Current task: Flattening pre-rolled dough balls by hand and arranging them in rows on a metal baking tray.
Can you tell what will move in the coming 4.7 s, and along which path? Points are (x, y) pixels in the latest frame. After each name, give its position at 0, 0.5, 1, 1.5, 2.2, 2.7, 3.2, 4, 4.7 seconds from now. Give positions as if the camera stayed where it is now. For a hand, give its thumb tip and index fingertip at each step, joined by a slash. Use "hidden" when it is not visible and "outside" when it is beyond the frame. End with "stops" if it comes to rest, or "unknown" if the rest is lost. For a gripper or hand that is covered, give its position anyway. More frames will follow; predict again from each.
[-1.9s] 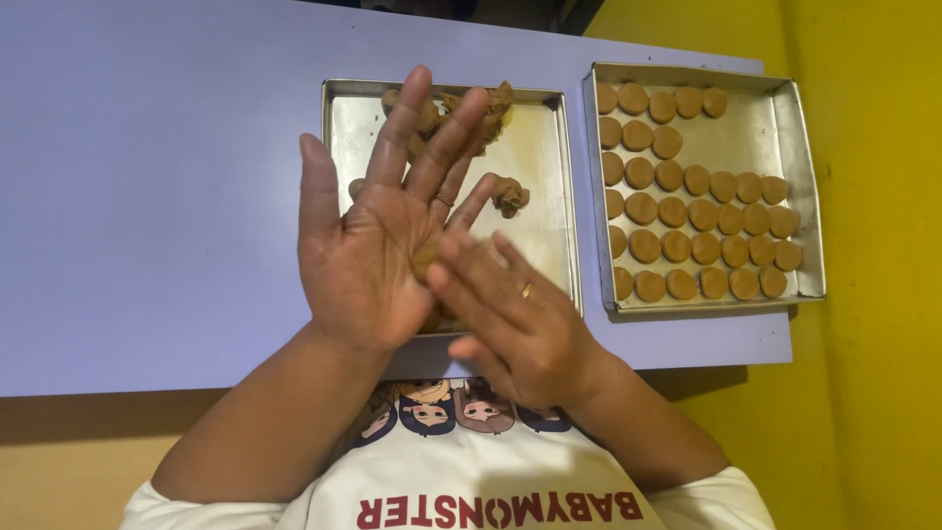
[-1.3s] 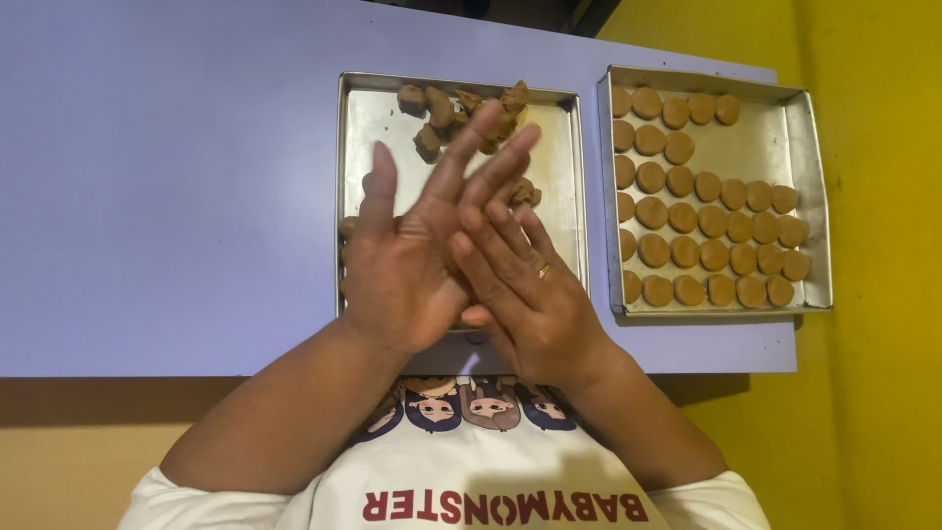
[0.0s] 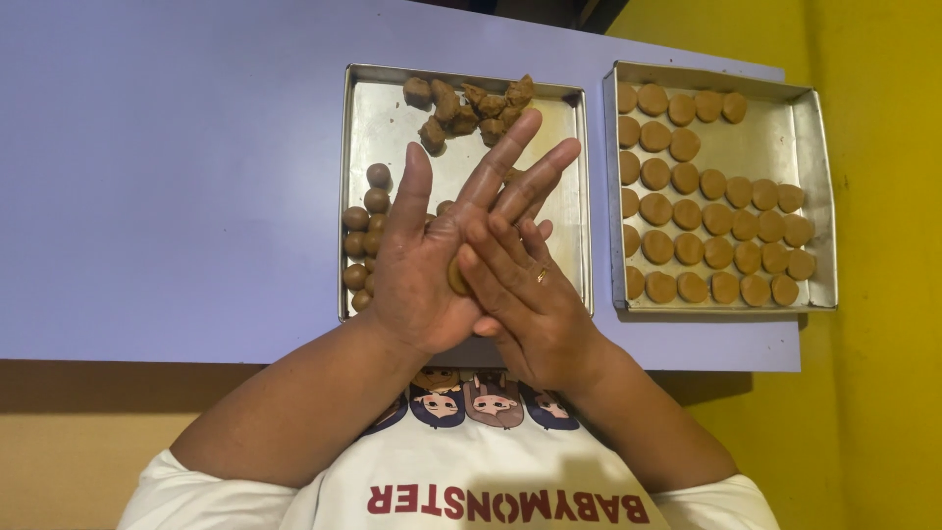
brown dough ball: (459, 275) (459, 270) (474, 286) (732, 114) (745, 114) (755, 115) stops
brown dough ball: (446, 211) (446, 211) (446, 211) (446, 211) (446, 211) (446, 211) (452, 216) (461, 257) (430, 242)
left hand: (411, 149)/(536, 118) (413, 148)/(536, 117) (418, 165)/(531, 128) (375, 165)/(473, 115) (326, 158)/(419, 107) (333, 151)/(368, 101) (366, 178)/(370, 123) (462, 181)/(519, 159) (431, 176)/(464, 137)
right hand: (482, 320)/(466, 256) (482, 305)/(465, 245) (488, 304)/(477, 253) (736, 114)/(753, 98) (763, 101)/(764, 103) (508, 222)/(473, 186) (462, 227)/(452, 196) (486, 263)/(473, 245) (554, 176)/(552, 164)

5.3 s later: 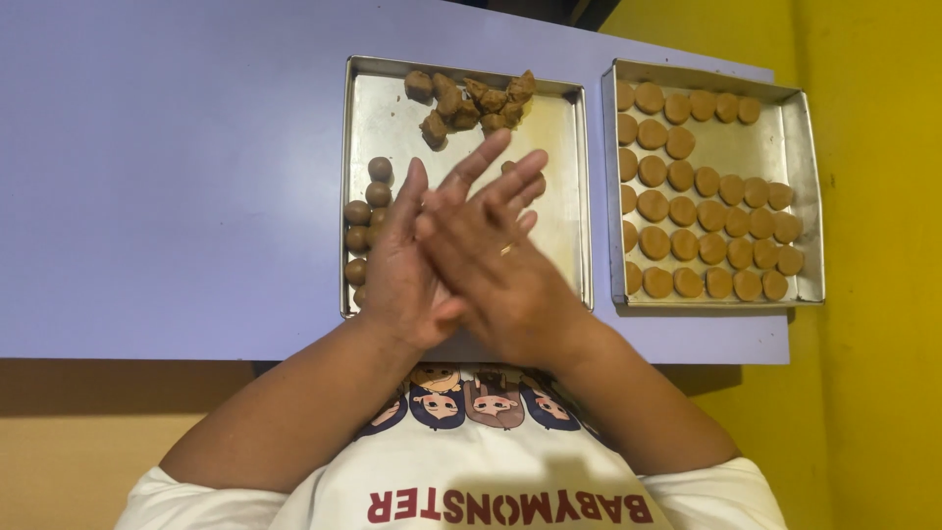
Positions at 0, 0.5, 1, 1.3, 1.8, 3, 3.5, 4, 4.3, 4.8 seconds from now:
left hand: (415, 162)/(505, 135) (413, 161)/(529, 140) (336, 133)/(461, 76) (376, 135)/(497, 91) (419, 142)/(521, 103) (413, 140)/(533, 107) (412, 138)/(537, 107) (412, 135)/(529, 111) (417, 142)/(529, 116) (417, 144)/(538, 124)
right hand: (432, 305)/(429, 229) (442, 310)/(432, 261) (450, 344)/(441, 291) (476, 299)/(470, 234) (444, 370)/(412, 319) (458, 332)/(451, 271) (484, 332)/(462, 266) (509, 317)/(489, 237) (466, 313)/(445, 258) (498, 308)/(467, 240)

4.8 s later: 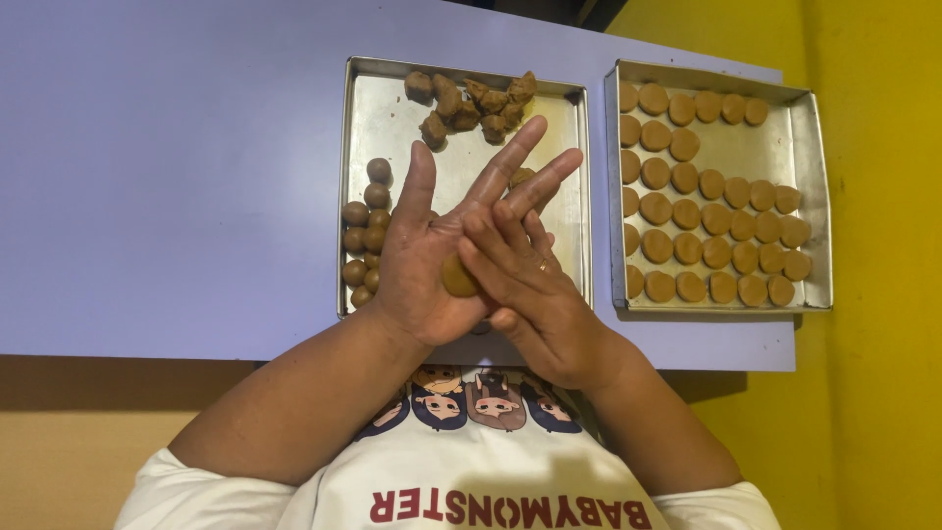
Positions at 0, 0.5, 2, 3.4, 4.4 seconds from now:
brown dough ball: (461, 274) (482, 292) hidden (780, 111) (780, 111)
left hand: (417, 148)/(539, 128) (435, 168)/(542, 142) (516, 227)/(538, 182) (559, 280)/(545, 286) (465, 188)/(462, 157)
right hand: (497, 314)/(467, 245) (486, 302)/(475, 267) (909, 61)/(793, 6) (680, 297)/(597, 198) (527, 282)/(519, 254)

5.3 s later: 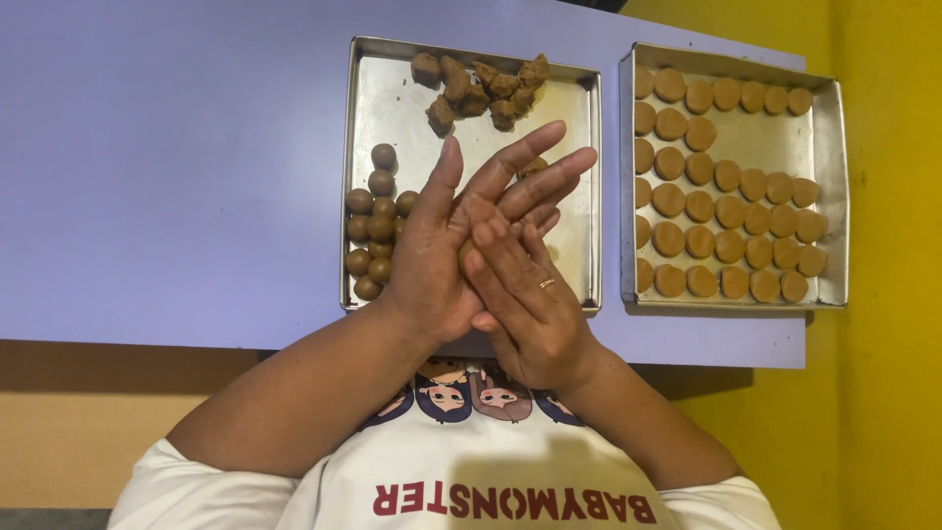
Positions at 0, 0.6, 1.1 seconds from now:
brown dough ball: (495, 271) (471, 266) (472, 270)
left hand: (451, 142)/(560, 133) (443, 145)/(565, 128) (429, 143)/(558, 124)
right hand: (485, 317)/(473, 259) (489, 311)/(479, 250) (521, 320)/(490, 247)

